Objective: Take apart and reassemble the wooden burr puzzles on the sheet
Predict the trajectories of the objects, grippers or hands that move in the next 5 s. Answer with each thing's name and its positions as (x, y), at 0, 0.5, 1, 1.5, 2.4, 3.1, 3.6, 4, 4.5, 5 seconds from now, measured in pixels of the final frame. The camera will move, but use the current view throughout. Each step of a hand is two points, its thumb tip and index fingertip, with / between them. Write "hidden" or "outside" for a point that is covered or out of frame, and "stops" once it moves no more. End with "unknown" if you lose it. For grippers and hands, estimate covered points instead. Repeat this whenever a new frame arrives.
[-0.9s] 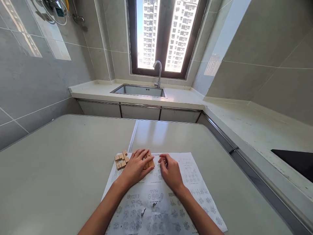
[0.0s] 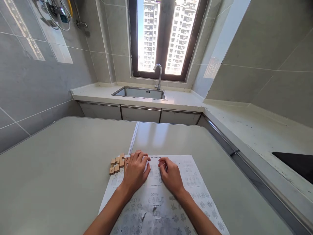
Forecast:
left hand: (147, 163)/(150, 162) (158, 178)/(164, 177) stops

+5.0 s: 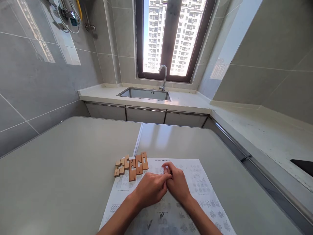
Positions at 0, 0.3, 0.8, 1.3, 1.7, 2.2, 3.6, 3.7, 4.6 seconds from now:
left hand: (163, 184)/(171, 182) (164, 183)/(171, 181) (164, 184)/(171, 181) (163, 184)/(171, 181) (163, 184)/(171, 181) (163, 184)/(171, 183) (149, 184)/(155, 179) (137, 182)/(140, 174) (132, 165)/(130, 154)
right hand: (166, 169)/(163, 171) (166, 169)/(163, 171) (166, 170)/(163, 172) (166, 170)/(163, 172) (166, 170)/(163, 172) (166, 171)/(163, 172) (175, 189)/(172, 189) (183, 201)/(180, 200) (194, 214)/(190, 214)

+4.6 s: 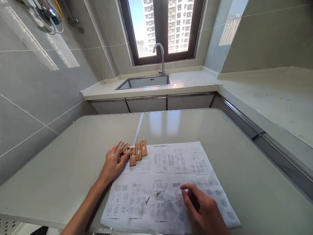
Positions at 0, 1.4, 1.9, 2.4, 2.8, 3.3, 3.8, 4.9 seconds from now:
light wooden block with wide notch: (128, 151) (123, 149) (153, 186) (161, 188) stops
light notched wooden block: (119, 157) (116, 153) (142, 193) (144, 192) (144, 192) stops
light wooden block with narrow notch: (124, 152) (119, 151) (147, 186) (154, 192) (153, 191) (153, 188) stops
left hand: (128, 154)/(127, 144) (128, 150)/(122, 144) (159, 201)/(155, 174) (169, 204)/(166, 176) (168, 204)/(166, 176) (160, 204)/(160, 175) (157, 201)/(157, 175) (157, 199)/(156, 175)

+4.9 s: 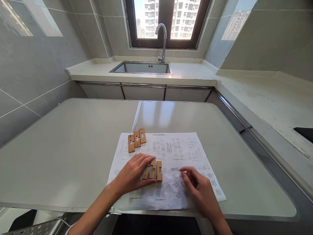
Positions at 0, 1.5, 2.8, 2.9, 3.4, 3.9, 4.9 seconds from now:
light wooden block with wide notch: (159, 171) (159, 171) (159, 171) (160, 171) (161, 171) (158, 175) (155, 191)
left hand: (156, 181)/(156, 160) (156, 179)/(157, 159) (149, 185)/(150, 160) (149, 186)/(150, 160) (147, 189)/(145, 165) (148, 188)/(145, 162) (156, 200)/(153, 172)
right hand: (182, 173)/(179, 175) (182, 172)/(180, 175) (166, 181)/(164, 173) (162, 182)/(161, 172) (161, 179)/(161, 175) (165, 183)/(161, 175) (171, 193)/(163, 195)

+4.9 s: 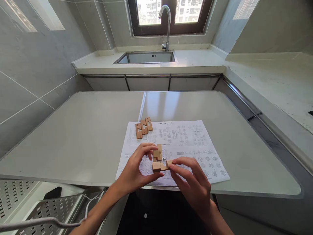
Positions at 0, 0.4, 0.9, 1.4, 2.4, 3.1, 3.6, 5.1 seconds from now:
light wooden block with wide notch: (162, 166) (164, 165) (167, 163) (165, 167) (134, 155) (132, 163) (138, 159) (153, 170)
light notched wooden block: (156, 155) (156, 157) (155, 160) (152, 157) (149, 158) (149, 162) (146, 164) (152, 161)
left hand: (162, 173)/(159, 151) (162, 170)/(158, 148) (161, 172)/(156, 149) (154, 166)/(154, 149) (129, 153)/(134, 153) (130, 152)/(137, 146) (137, 153)/(147, 150) (161, 181)/(158, 152)
right hand: (176, 168)/(169, 167) (174, 168)/(171, 166) (178, 169)/(175, 169) (177, 173)/(170, 176) (149, 170)/(152, 160) (153, 165)/(154, 161) (154, 165)/(153, 165) (161, 160)/(160, 167)

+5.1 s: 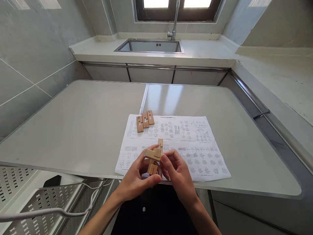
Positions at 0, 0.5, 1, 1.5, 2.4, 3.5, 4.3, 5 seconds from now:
light wooden block with wide notch: (154, 164) (153, 164) (151, 166) (146, 162) (145, 157) (153, 162) stops
light notched wooden block: (153, 155) (150, 157) (148, 160) (146, 157) (144, 151) (150, 157) stops
light wooden block with narrow notch: (160, 144) (160, 144) (160, 144) (160, 144) (163, 155) (161, 158) (160, 159) (163, 158)
left hand: (162, 176)/(159, 146) (160, 179)/(156, 154) (159, 179)/(153, 155) (154, 175)/(147, 151) (153, 169)/(145, 144) (163, 172)/(151, 153) (166, 172)/(153, 159) (164, 174)/(152, 158)
right hand: (163, 155)/(161, 162) (160, 155)/(160, 162) (158, 155)/(158, 164) (159, 155)/(157, 153) (166, 160)/(164, 154) (158, 166)/(162, 149) (162, 166)/(160, 151) (160, 170)/(161, 161)

